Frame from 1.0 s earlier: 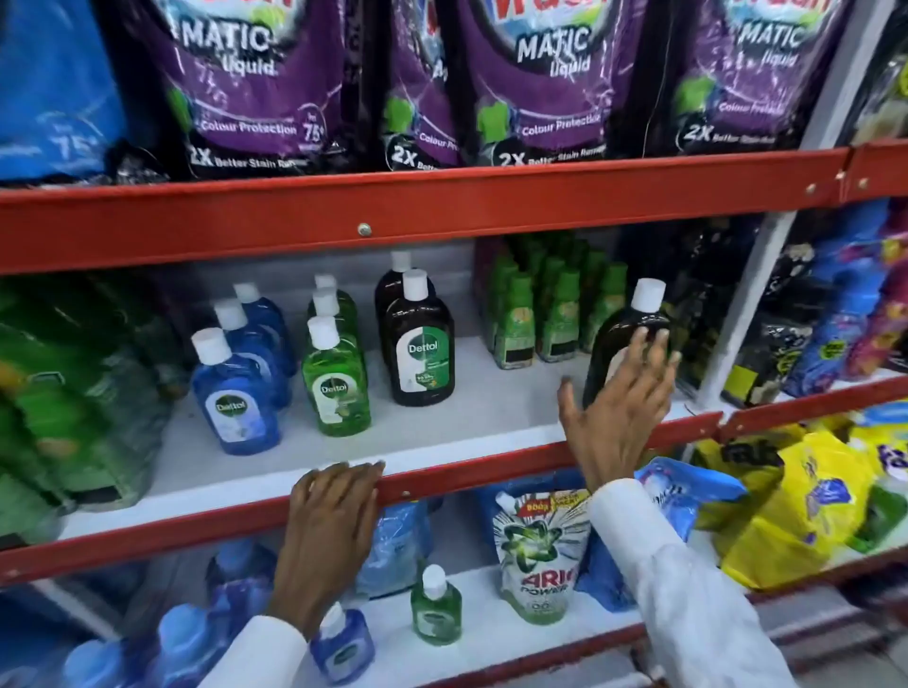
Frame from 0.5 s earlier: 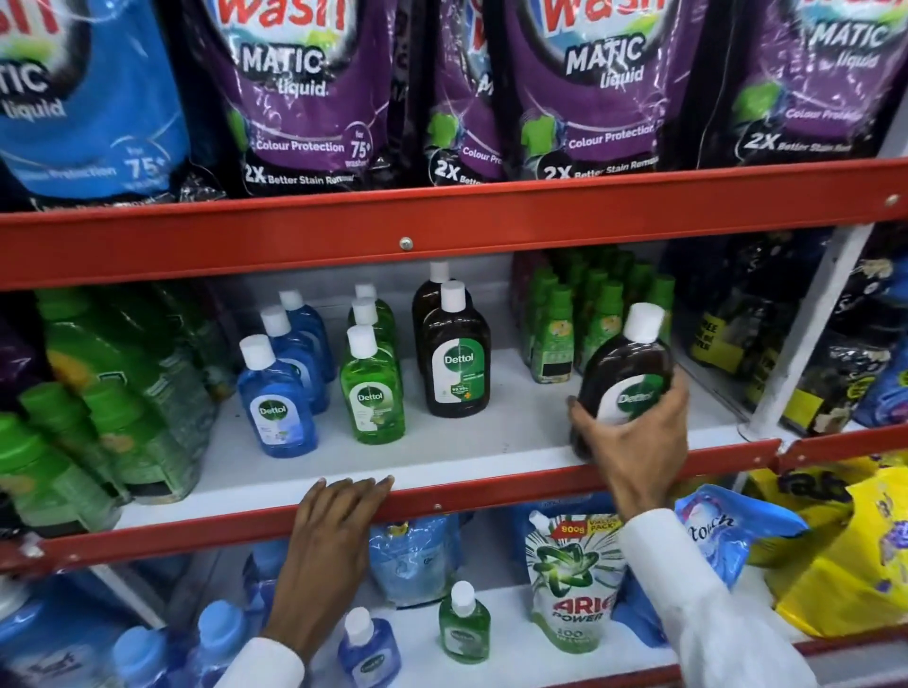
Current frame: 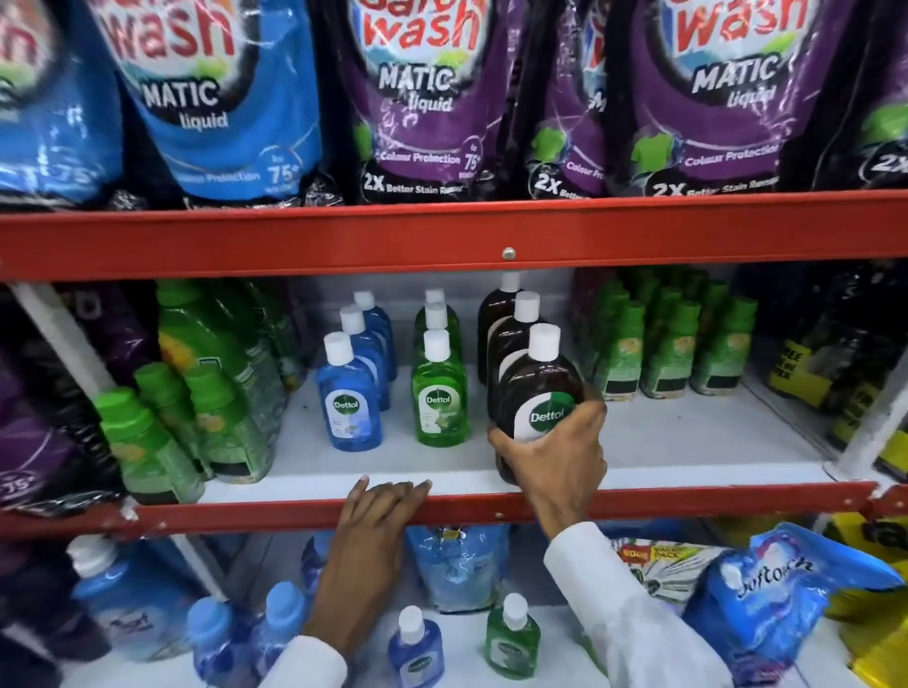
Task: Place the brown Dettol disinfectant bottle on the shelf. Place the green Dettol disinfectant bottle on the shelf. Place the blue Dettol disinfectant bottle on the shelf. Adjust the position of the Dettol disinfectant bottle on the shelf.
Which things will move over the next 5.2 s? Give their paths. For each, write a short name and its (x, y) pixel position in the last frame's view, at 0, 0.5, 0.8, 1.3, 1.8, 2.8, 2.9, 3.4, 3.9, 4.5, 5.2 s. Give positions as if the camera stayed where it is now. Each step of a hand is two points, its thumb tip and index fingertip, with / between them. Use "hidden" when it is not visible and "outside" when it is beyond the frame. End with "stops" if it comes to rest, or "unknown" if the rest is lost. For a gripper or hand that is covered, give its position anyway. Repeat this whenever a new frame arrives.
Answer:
green Dettol bottle: (512, 638) (512, 638) (510, 638) (472, 543) (436, 432) (409, 433) stops
blue Dettol bottle: (414, 651) (414, 651) (414, 651) (414, 651) (414, 651) (410, 655) (410, 655) (351, 465) (337, 436) (347, 432) (337, 432)
left hand: (384, 540)/(423, 487) (364, 534)/(399, 484) (343, 544)/(386, 488) (322, 536)/(360, 488) (325, 543)/(360, 489) (324, 548)/(359, 490) (323, 546)/(359, 489) (304, 539)/(326, 494) (296, 534)/(299, 492) (325, 470)/(315, 445) (313, 468)/(302, 451)
right hand: (487, 428)/(575, 401) (540, 544)/(562, 525) (501, 659)/(505, 602) (473, 553)/(487, 492) (430, 418)/(446, 382) (418, 667)/(406, 630) (413, 665)/(409, 627) (334, 452)/(368, 399) (320, 419)/(340, 388) (357, 480)/(368, 449) (366, 472)/(378, 443)

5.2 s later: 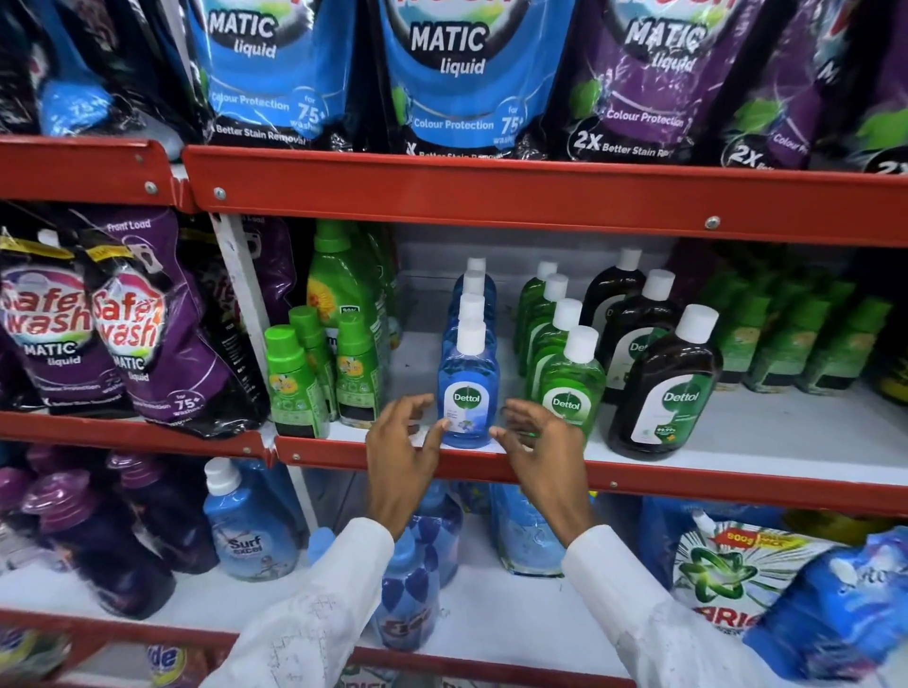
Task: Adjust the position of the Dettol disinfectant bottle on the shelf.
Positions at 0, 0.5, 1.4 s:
left hand: (444, 419)/(433, 402) (554, 429)/(547, 401) (633, 444)/(631, 430)
right hand: (494, 429)/(503, 403) (588, 431)/(593, 409) (704, 440)/(711, 412)

